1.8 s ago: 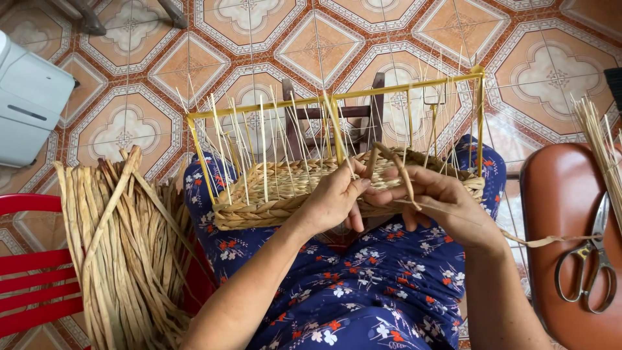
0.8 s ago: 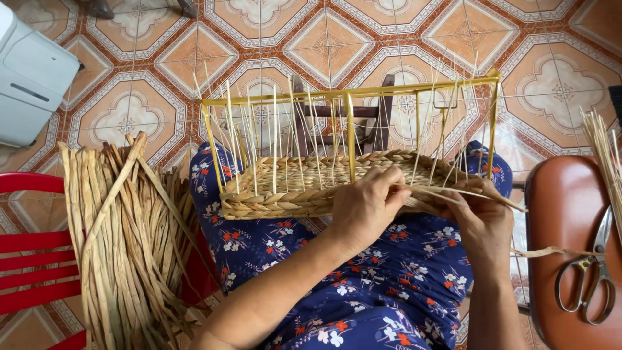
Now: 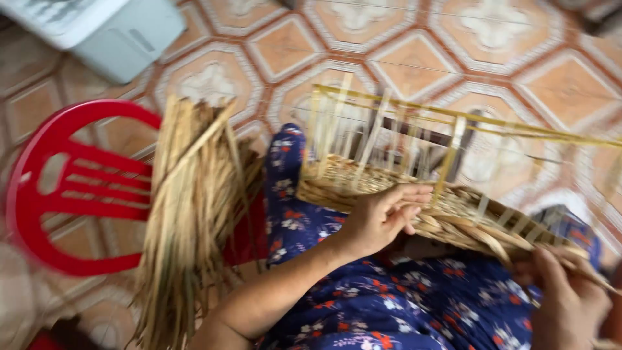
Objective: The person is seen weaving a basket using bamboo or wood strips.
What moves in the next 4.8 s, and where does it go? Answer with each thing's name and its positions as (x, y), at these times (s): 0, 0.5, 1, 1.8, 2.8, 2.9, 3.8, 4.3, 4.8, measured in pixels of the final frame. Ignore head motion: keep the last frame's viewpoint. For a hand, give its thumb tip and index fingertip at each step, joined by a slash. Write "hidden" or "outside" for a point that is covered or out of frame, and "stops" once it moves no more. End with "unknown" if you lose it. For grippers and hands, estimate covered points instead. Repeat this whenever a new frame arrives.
woven basket with yellow frame: (432, 190) (430, 183) (428, 177) (423, 171) (426, 173) (427, 173) (423, 173) (417, 173) (420, 168)
long pale dried fiber strip: (185, 158) (173, 168) (176, 151) hidden outside outside outside outside (618, 260)
left hand: (409, 206)/(419, 185) (186, 170)/(172, 162) (183, 149)/(191, 150) (457, 212)/(455, 201) (450, 217)/(448, 210) (458, 210)/(452, 203) (457, 211)/(456, 211) (462, 215)/(459, 218) (473, 213)/(475, 193)

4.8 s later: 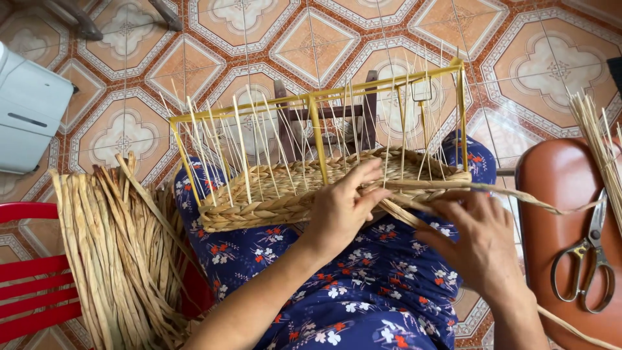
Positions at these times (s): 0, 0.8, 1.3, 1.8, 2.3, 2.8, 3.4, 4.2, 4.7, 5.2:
long pale dried fiber strip: (496, 190) (440, 152) (419, 134) (428, 182) (421, 224) (483, 215) (498, 217) (525, 184) (530, 207) (501, 201)
left hand: (381, 187)/(378, 167) (391, 190)/(387, 183) (386, 181)/(385, 177) (396, 187)/(396, 189) (389, 183)/(387, 167) (405, 196)/(409, 192) (399, 184)/(401, 182) (409, 185)/(413, 185) (409, 174)/(409, 181) (403, 190)/(419, 169)
right hand: (419, 239)/(437, 208) (427, 199)/(413, 178) (447, 199)/(428, 177) (419, 188)/(421, 173) (426, 189)/(434, 186) (463, 208)/(458, 196) (435, 176)/(425, 177) (471, 177)/(472, 177) (482, 194)/(474, 198) (448, 221)/(444, 205)

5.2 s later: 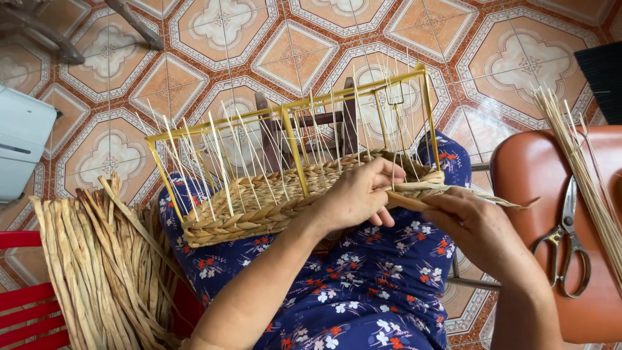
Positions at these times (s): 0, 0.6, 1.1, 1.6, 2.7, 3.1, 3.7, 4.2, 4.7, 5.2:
long pale dried fiber strip: (476, 194) (476, 194) (437, 206) (440, 208) (482, 176) (479, 156) (456, 174) (457, 172) (472, 177) hidden
left hand: (382, 190)/(397, 168) (400, 188)/(395, 182) (395, 172)/(398, 170) (413, 188)/(416, 179) (416, 190)/(416, 182) (405, 179)/(402, 176) (415, 176)/(418, 172) (396, 170)/(392, 166) (404, 174)/(410, 156) (425, 175)/(413, 181)
right hand: (428, 217)/(424, 202) (422, 188)/(409, 168) (485, 167)/(461, 162) (438, 182)/(438, 158) (524, 175)/(478, 179) (421, 178)/(410, 171) (449, 173)/(452, 161) (465, 182)/(465, 177) (429, 200)/(440, 193) (453, 168)/(448, 160)

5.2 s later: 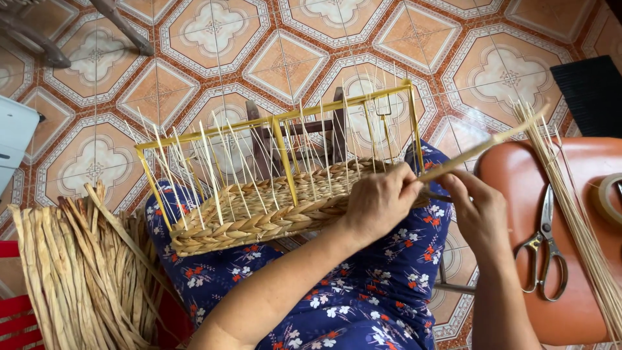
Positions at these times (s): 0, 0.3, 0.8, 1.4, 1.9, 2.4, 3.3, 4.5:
woven basket with yellow frame: (292, 178) (288, 181) (292, 179) (293, 180) (293, 176) (295, 177) (295, 185) (294, 123)
left hand: (420, 184)/(408, 190) (417, 177)/(407, 182) (416, 174)/(411, 181) (404, 166)/(411, 164) unknown
right hand: (447, 178)/(442, 170) (417, 162)/(421, 156) (430, 169)/(425, 158) (451, 163)/(442, 163) (448, 159)/(436, 163) (473, 170)/(460, 179) (457, 174)/(451, 164) (424, 156)/(398, 138)

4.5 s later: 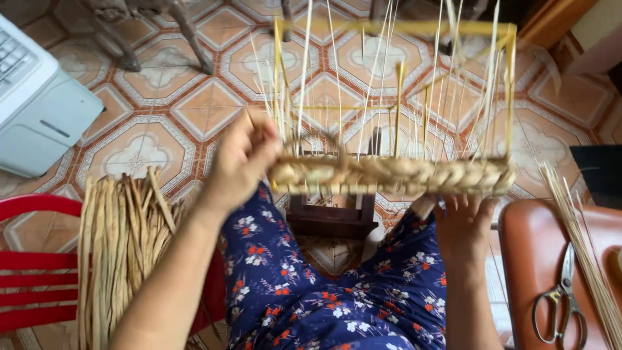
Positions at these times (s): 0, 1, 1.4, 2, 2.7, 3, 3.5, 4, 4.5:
woven basket with yellow frame: (392, 131) (374, 192) (371, 191) (367, 196) (381, 195) (368, 197) (345, 193) (363, 194) (366, 192)
thin tan dried fiber strip: (170, 219) (170, 219) (170, 219) (170, 219) (201, 218) (191, 218) (302, 278) (301, 250) (301, 226)
left hand: (279, 144)/(274, 139) (280, 220)/(279, 215) (282, 212)/(282, 212) (292, 218)/(297, 215) (208, 235)/(206, 240) (211, 225)/(215, 226) (302, 323)/(298, 308) (291, 225)/(287, 212) (284, 235)/(275, 229)
right hand: (496, 200)/(469, 177) (317, 238)/(307, 217) (304, 237)/(285, 216) (339, 243)/(341, 233) (372, 275)/(361, 262) (338, 247)/(326, 232) (425, 181)/(390, 156) (412, 228)/(396, 193) (321, 240)/(315, 221)

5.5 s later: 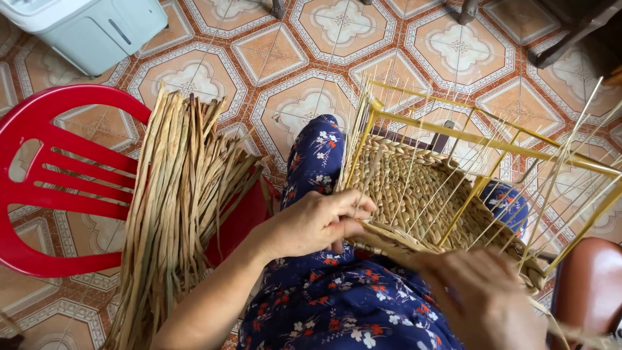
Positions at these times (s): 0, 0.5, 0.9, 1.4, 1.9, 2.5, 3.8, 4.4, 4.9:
thin tan dried fiber strip: (418, 255) (394, 248) (405, 283) (410, 291) (467, 266) (479, 301) (494, 272) (510, 279) (448, 291)
left hand: (360, 228)/(366, 213) (352, 216)/(355, 211) (365, 219)/(365, 218) (351, 211)/(352, 203) (382, 242)/(388, 235) (380, 232)/(374, 223) (392, 236)/(403, 228) (383, 234)/(387, 205) (391, 229)/(387, 226)
right hand: (414, 280)/(415, 264) (395, 231)/(384, 216) (400, 240)/(394, 206) (439, 265)/(428, 250) (458, 286)/(454, 255) (402, 244)/(399, 218) (432, 259)/(436, 233) (449, 315)/(431, 303) (435, 254)/(420, 229)

